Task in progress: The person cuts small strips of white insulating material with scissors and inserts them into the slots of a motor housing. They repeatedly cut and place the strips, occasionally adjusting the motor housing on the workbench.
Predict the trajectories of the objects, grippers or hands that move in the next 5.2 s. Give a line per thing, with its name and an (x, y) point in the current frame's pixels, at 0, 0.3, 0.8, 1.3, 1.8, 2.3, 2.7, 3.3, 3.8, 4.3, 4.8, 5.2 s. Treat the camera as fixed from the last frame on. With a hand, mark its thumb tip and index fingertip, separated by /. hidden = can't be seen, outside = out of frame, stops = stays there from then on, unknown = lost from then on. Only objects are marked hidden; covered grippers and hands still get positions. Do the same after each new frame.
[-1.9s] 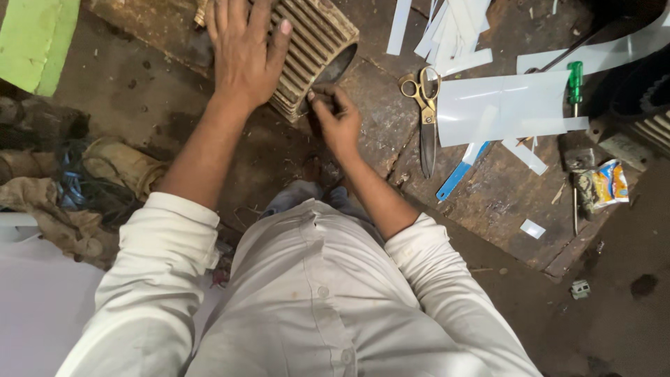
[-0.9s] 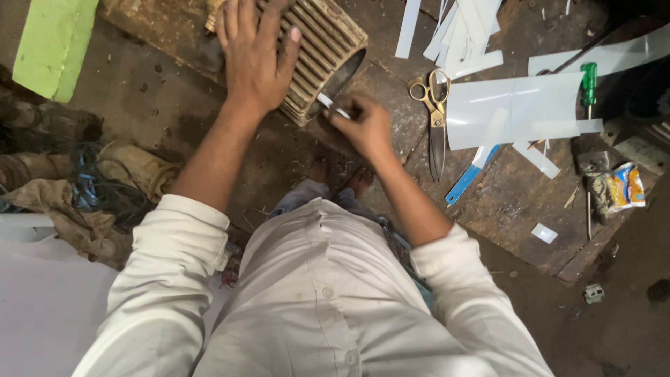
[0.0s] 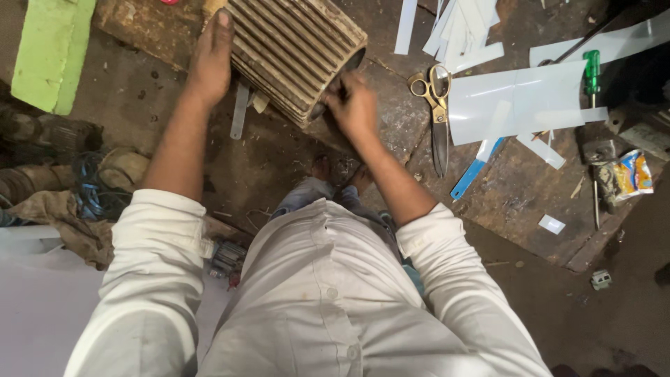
ribbed metal motor housing: (293, 52) (294, 52) (306, 41) (307, 43) (309, 42) (337, 41) (339, 34) (337, 36) (317, 57) (314, 51) stops
white insulation strip: (405, 25) (405, 25) (405, 25) (405, 25) (405, 25) (405, 25) (411, 8) (376, 112) (365, 128) (392, 145) (377, 146) (403, 118)
left hand: (222, 19)/(226, 4) (225, 19)/(224, 9) (260, 67)/(235, 47) (276, 64)/(250, 43) (285, 2)/outside outside outside outside/(281, 6) (323, 14)/(270, 11) (398, 126)/(391, 108) (371, 137)/(381, 121) (404, 118)/(409, 101)
right hand: (327, 98)/(336, 85) (328, 102)/(339, 88) (316, 130)/(327, 103) (304, 125)/(320, 102) (329, 75)/(343, 64) (399, 73)/(399, 78) (410, 68)/(403, 50) (367, 165)/(373, 141) (373, 172)/(368, 157) (424, 144)/(430, 129) (386, 173)/(396, 151) (407, 123)/(414, 126)

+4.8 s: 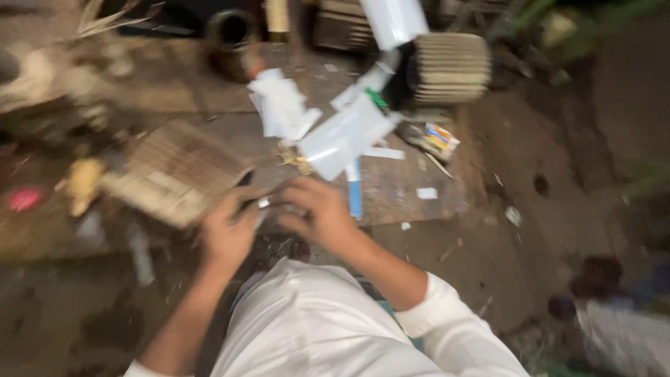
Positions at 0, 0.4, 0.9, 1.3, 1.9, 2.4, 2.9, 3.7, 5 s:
brass-handled scissors: (301, 165) (301, 165) (301, 165) (301, 165) (301, 165) (301, 165) (301, 165) (301, 165) (309, 196)
white insulation strip: (263, 206) (266, 181) (239, 191) (271, 192) (291, 193) (298, 194) (289, 196) (297, 215) (273, 189)
left hand: (258, 205)/(258, 190) (272, 180)/(268, 167) (240, 193)/(238, 182) (281, 190)/(267, 179) (279, 192)/(260, 180) (297, 197)/(287, 189) (290, 192)/(286, 183) (298, 207)/(294, 202) (291, 217)/(292, 196)
right hand: (280, 219)/(276, 200) (274, 180)/(280, 179) (257, 186)/(258, 182) (281, 189)/(280, 190) (288, 187)/(289, 180) (300, 184)/(303, 177) (308, 196)/(307, 186) (314, 211)/(315, 208) (300, 197)/(303, 185)

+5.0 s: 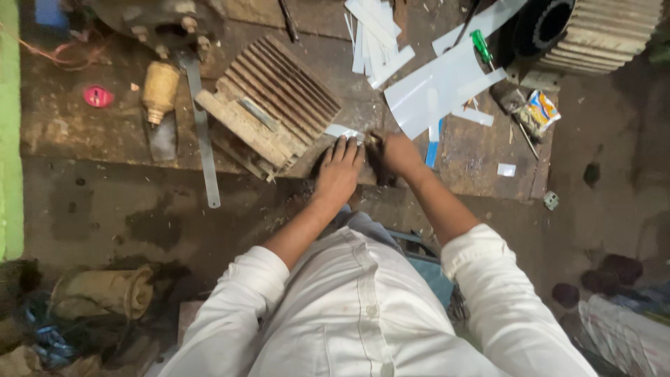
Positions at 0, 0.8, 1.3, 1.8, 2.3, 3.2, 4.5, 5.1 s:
brass-handled scissors: (377, 147) (405, 151) (419, 152) (390, 143) (381, 134) (393, 118) (402, 121) (402, 121)
white insulation strip: (344, 133) (373, 136) (387, 157) (334, 133) (341, 136) hidden (379, 151) (315, 142)
left hand: (354, 165)/(359, 143) (385, 171)/(394, 167) (382, 135)/(378, 132) (361, 150)/(361, 145) (355, 162)/(362, 139) (367, 139)/(373, 130) (273, 78)/(244, 39) (250, 93)/(220, 62)
right hand: (369, 146)/(372, 134) (385, 135)/(380, 137) (394, 140)/(395, 133) (374, 131)/(386, 123) (368, 134)/(382, 130) (386, 111)/(402, 92) (381, 159)/(384, 144) (311, 142)/(311, 132)

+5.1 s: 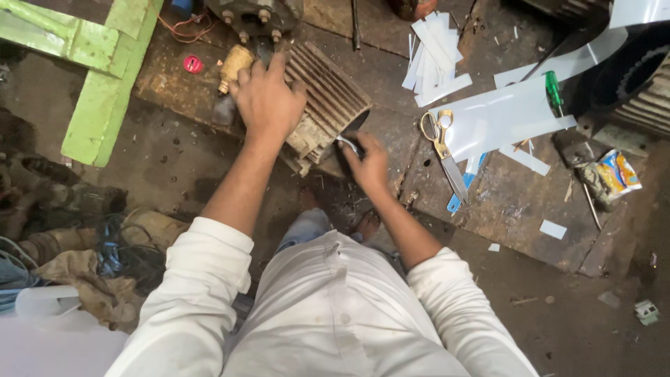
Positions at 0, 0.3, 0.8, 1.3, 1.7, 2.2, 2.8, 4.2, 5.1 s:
ribbed metal motor housing: (314, 107) (316, 106) (317, 106) (316, 106) (316, 107) (315, 105) (340, 103) (359, 125) (306, 102)
left hand: (297, 83)/(280, 53) (299, 85)/(277, 54) (299, 87)/(277, 56) (298, 87)/(277, 58) (304, 83)/(286, 56) (300, 147)/(298, 96) (309, 118)/(304, 88) (287, 109)/(292, 86) (305, 121)/(294, 121)
right hand: (344, 144)/(347, 135) (342, 139)/(346, 131) (345, 153)/(352, 141) (344, 150)/(353, 140) (341, 145)/(349, 135) (337, 137)/(344, 123) (374, 111)/(375, 98) (375, 134)/(373, 127) (384, 120)/(385, 108)

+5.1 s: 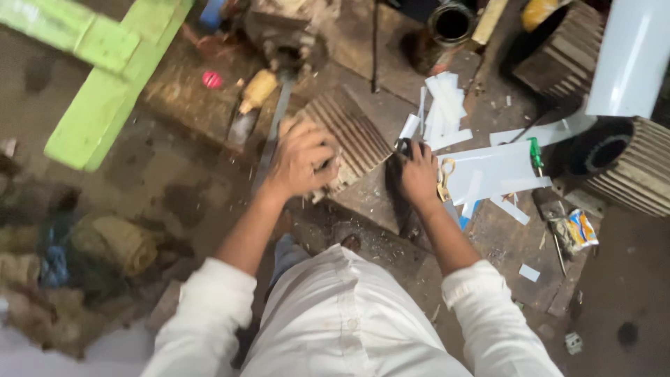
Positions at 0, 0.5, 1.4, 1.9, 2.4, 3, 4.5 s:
white insulation strip: (409, 128) (370, 183) (406, 212) (398, 209) (396, 210) (396, 221) (396, 220)
left hand: (340, 161)/(328, 159) (370, 208)/(364, 197) (399, 206)/(398, 200) (393, 204)/(391, 194) (391, 207)/(392, 198) (391, 222)/(391, 208) (390, 217)/(394, 211)
right hand: (393, 162)/(394, 150) (386, 219)/(378, 206) (414, 225)/(417, 216) (405, 222)/(412, 213) (403, 213)/(408, 206) (406, 224)/(411, 221) (401, 237)/(408, 230)

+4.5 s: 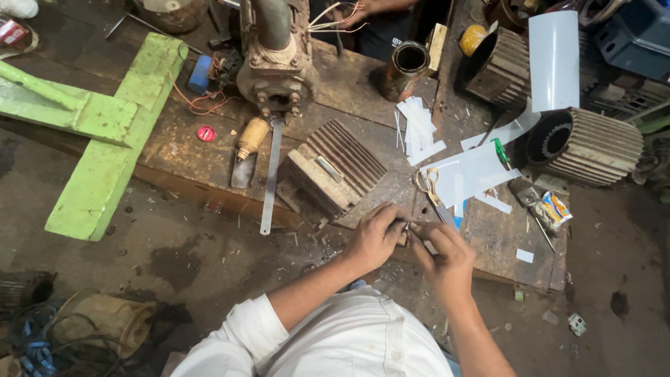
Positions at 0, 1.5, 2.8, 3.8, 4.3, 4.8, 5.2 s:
brass-handled scissors: (434, 197) (413, 209) (442, 213) (457, 215) (413, 210) (410, 211) (414, 199)
white insulation strip: (406, 226) (382, 201) (414, 216) (417, 222) (380, 201) (379, 202) (372, 199)
left hand: (400, 225)/(403, 219) (395, 224)/(397, 209) (418, 244)/(424, 239) (423, 202)/(416, 196) (393, 222)/(399, 205) (388, 228)/(395, 212) (391, 223)/(395, 214)
right hand: (415, 240)/(420, 232) (407, 204)/(413, 191) (422, 207)/(424, 203) (429, 208)/(432, 203) (408, 209)/(414, 202) (402, 209)/(409, 205) (404, 194)/(411, 187)

